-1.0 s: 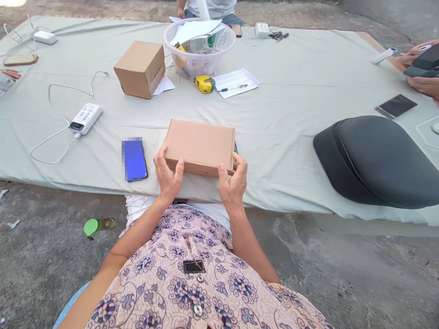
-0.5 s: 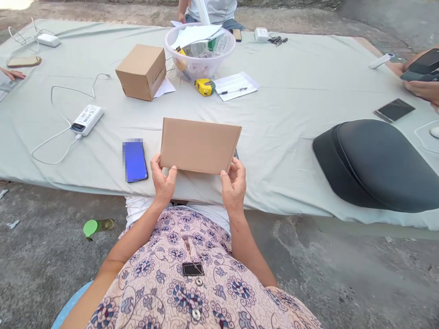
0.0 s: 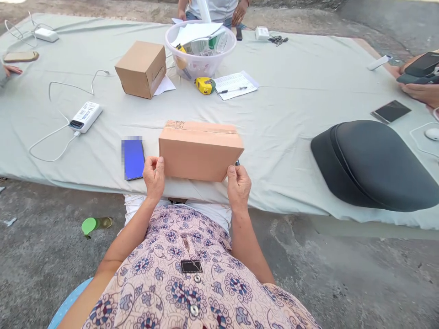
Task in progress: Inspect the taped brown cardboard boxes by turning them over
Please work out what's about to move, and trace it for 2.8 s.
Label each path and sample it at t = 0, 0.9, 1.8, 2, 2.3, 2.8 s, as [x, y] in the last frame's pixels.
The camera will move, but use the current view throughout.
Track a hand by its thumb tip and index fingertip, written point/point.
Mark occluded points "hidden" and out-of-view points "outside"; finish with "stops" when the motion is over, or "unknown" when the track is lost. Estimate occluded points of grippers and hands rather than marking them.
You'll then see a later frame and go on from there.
flat brown cardboard box: [200, 151] [204, 156] [199, 163] [196, 162] [193, 158] [192, 146]
left hand: [161, 156]/[160, 163] [168, 163]/[167, 151] [165, 154]/[161, 150] [163, 154]/[158, 150] [165, 156]/[156, 144] [171, 155]/[153, 134]
right hand: [231, 166]/[229, 175] [232, 167]/[246, 154] [221, 176]/[238, 158] [228, 173]/[235, 167] [209, 184]/[218, 180] [200, 192]/[205, 190]

